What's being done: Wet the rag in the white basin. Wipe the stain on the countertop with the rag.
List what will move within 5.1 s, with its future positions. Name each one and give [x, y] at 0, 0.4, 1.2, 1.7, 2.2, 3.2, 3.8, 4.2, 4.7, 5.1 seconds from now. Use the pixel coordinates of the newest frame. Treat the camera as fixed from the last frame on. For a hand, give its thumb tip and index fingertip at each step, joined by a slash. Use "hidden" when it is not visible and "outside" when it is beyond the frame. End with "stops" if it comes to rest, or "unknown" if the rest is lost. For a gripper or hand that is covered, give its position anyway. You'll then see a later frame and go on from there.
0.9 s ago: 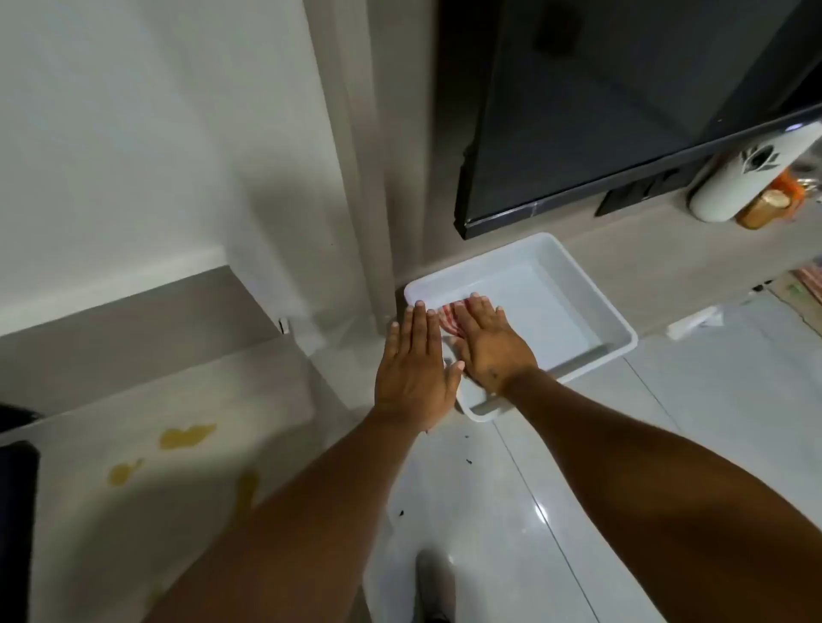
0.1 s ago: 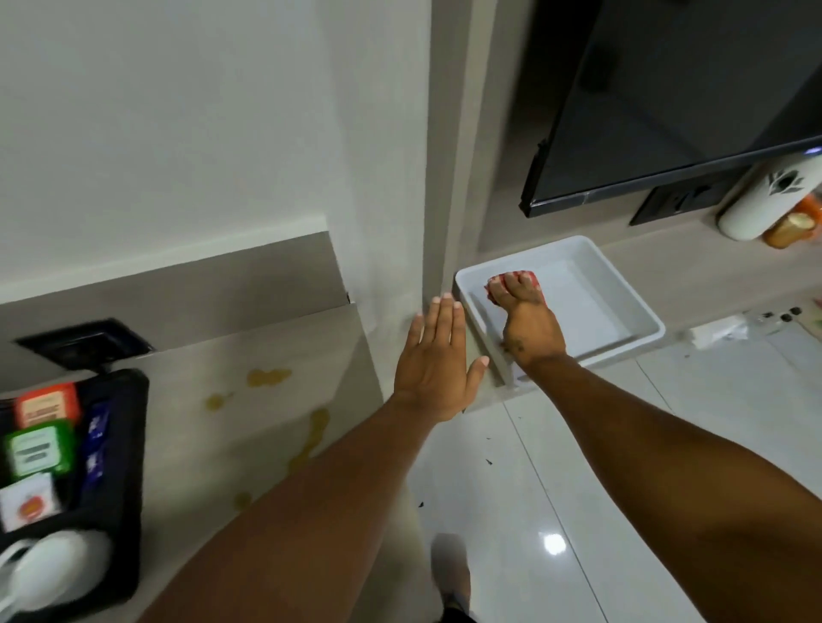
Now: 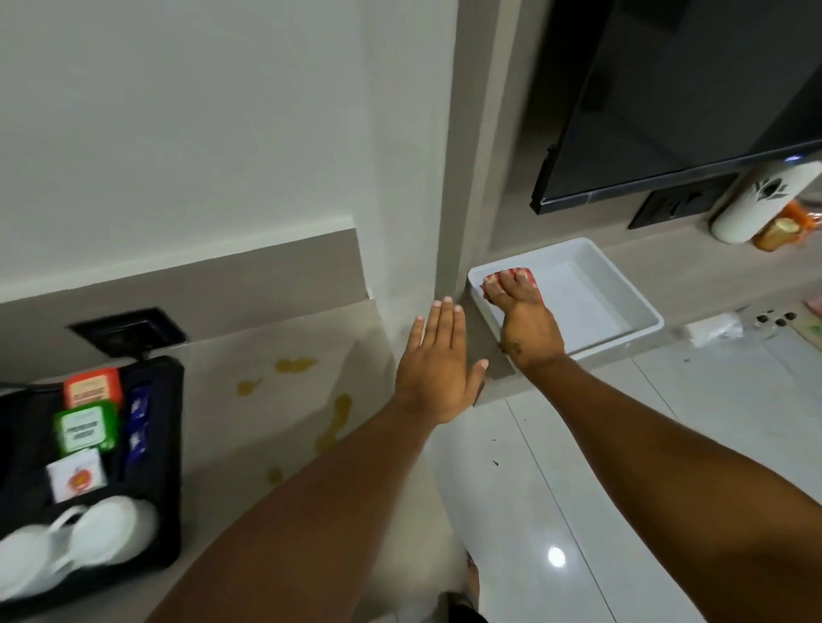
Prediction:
red and white rag: [512, 288] [384, 449] [380, 565] [391, 490] [385, 393] [290, 354] [265, 361] [301, 457] [301, 485] [334, 414]
left hand: [483, 359]/[456, 309] [342, 515]/[317, 444] [270, 599]/[237, 527] [269, 600]/[234, 523] [268, 584]/[229, 518] stops
right hand: [493, 321]/[494, 276] [353, 491]/[350, 429] [311, 556]/[348, 502] [360, 490]/[366, 446] [361, 399]/[365, 376] [293, 372]/[280, 352] [269, 375]/[250, 358] [305, 488]/[275, 460] [296, 508]/[264, 475] [313, 429]/[303, 403]

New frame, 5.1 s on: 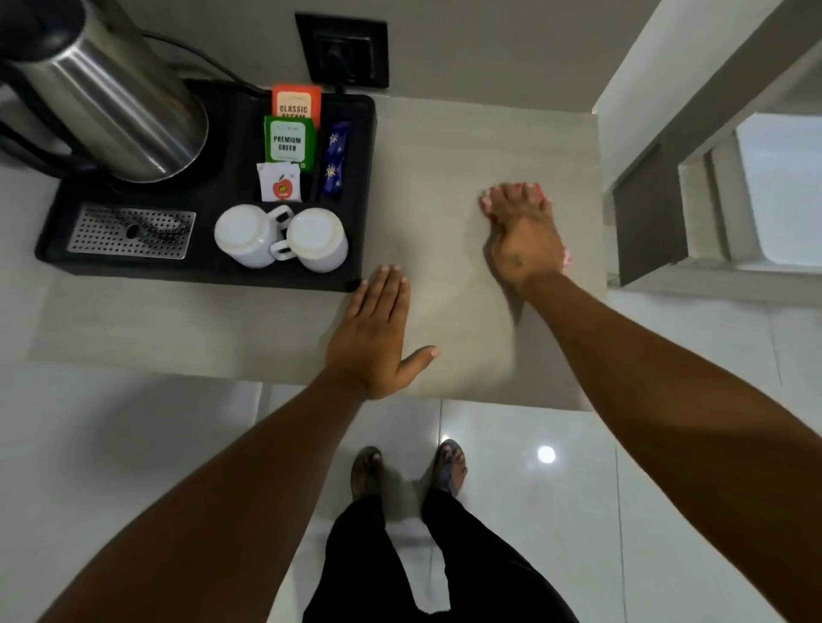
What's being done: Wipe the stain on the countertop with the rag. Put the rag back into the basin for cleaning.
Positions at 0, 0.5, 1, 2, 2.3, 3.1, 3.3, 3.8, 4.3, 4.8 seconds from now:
red and white rag: [528, 221] [539, 316] [563, 354] [474, 310] [572, 196] [549, 238] [497, 265] [605, 316] outside [787, 189]
left hand: [433, 346]/[401, 279] [392, 374]/[372, 307] [374, 376]/[368, 306] [413, 354]/[398, 290] [412, 355]/[399, 290] [413, 355]/[398, 291] [412, 355]/[399, 290] [450, 351]/[438, 287] [702, 243]/[691, 180] [723, 216]/[715, 167]
right hand: [503, 228]/[494, 200] [509, 317]/[515, 279] [537, 364]/[545, 327] [449, 313]/[446, 278] [548, 207]/[540, 199] [533, 250]/[531, 225] [479, 281]/[466, 245] [588, 342]/[577, 292] [790, 228]/[797, 171] [742, 192]/[751, 165]

